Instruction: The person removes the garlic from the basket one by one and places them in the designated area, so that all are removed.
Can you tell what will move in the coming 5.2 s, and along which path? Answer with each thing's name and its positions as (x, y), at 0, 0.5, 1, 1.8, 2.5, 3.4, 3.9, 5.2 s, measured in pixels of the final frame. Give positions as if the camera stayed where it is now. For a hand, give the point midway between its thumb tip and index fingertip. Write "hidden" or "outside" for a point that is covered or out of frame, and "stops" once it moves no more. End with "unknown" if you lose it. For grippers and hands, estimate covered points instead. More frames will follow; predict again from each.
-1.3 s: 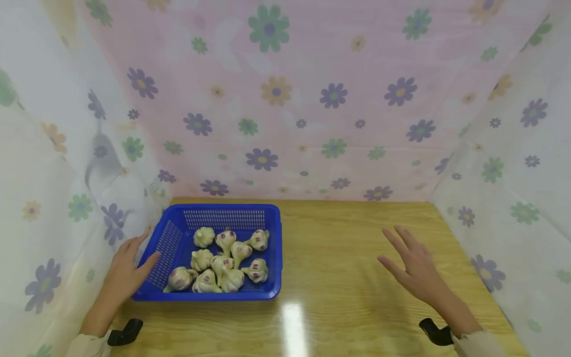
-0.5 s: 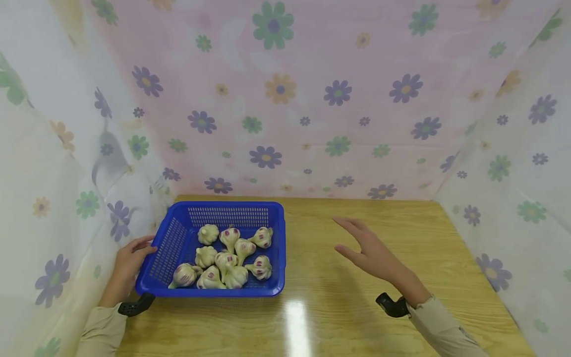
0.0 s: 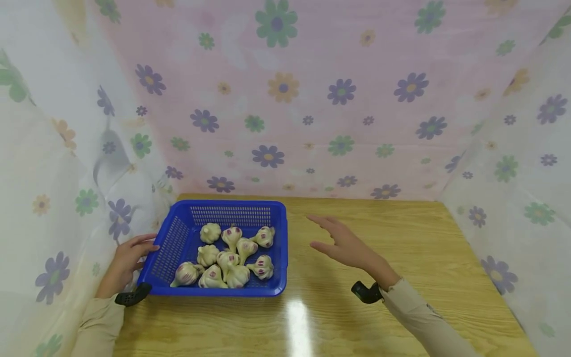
white garlic bulb with purple marks: (265, 237) (265, 237) (265, 237) (260, 244) (250, 229) (269, 215) (287, 210) (312, 227)
right hand: (313, 230) (286, 226) (268, 222) (262, 239) (255, 231) (271, 217) (289, 210) (315, 223)

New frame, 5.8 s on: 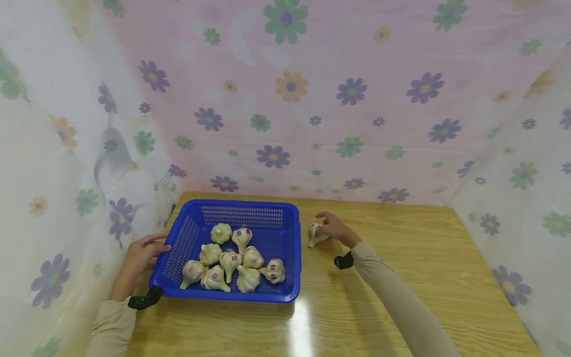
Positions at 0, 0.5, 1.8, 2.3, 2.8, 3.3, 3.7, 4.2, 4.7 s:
right hand: (321, 225) (320, 227) (320, 219) (310, 211) (299, 213) (279, 223) (264, 239) (255, 254) (248, 257)

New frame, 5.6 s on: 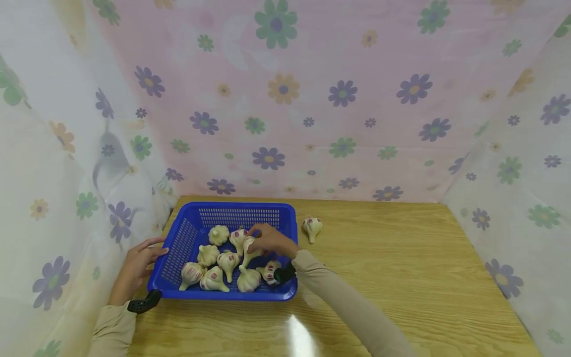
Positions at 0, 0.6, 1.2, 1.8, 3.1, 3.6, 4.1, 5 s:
white garlic bulb with purple marks: (252, 248) (262, 236) (288, 228) (312, 224) (334, 227) (335, 231) (332, 229) (331, 229)
right hand: (251, 245) (260, 233) (287, 223) (312, 217) (335, 220) (336, 225) stops

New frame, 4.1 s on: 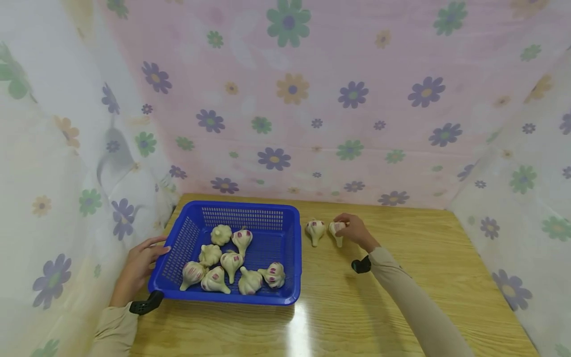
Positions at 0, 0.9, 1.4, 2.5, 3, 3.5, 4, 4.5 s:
right hand: (340, 228) (341, 228) (342, 226) (318, 226) (301, 235) (280, 246) (268, 259) (267, 267)

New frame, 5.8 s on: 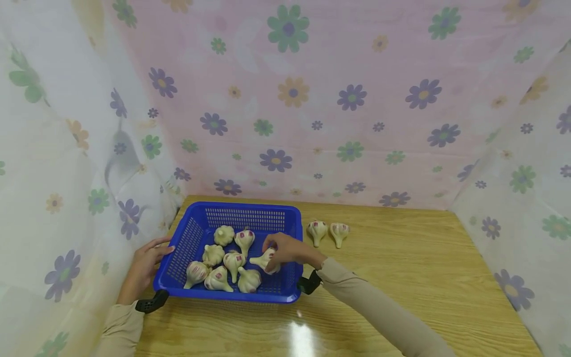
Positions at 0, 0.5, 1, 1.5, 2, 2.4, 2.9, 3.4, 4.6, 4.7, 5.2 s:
white garlic bulb with purple marks: (268, 261) (277, 255) (292, 241) (309, 236) (322, 234) (334, 232) (346, 233) (355, 234) stops
right hand: (270, 263) (277, 258) (297, 242) (312, 235) (327, 233) (339, 233) (350, 231) (359, 231) (363, 232) (363, 233) (359, 230)

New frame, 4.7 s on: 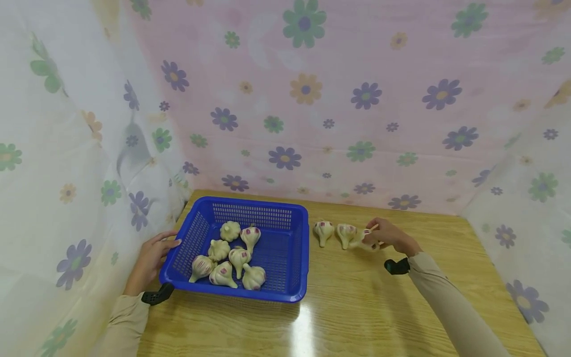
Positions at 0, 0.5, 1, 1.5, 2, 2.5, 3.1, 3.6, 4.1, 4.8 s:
right hand: (370, 235) (367, 233) (368, 229) (370, 227) (372, 231) (377, 226) (372, 216) (332, 227) (306, 237) (283, 250)

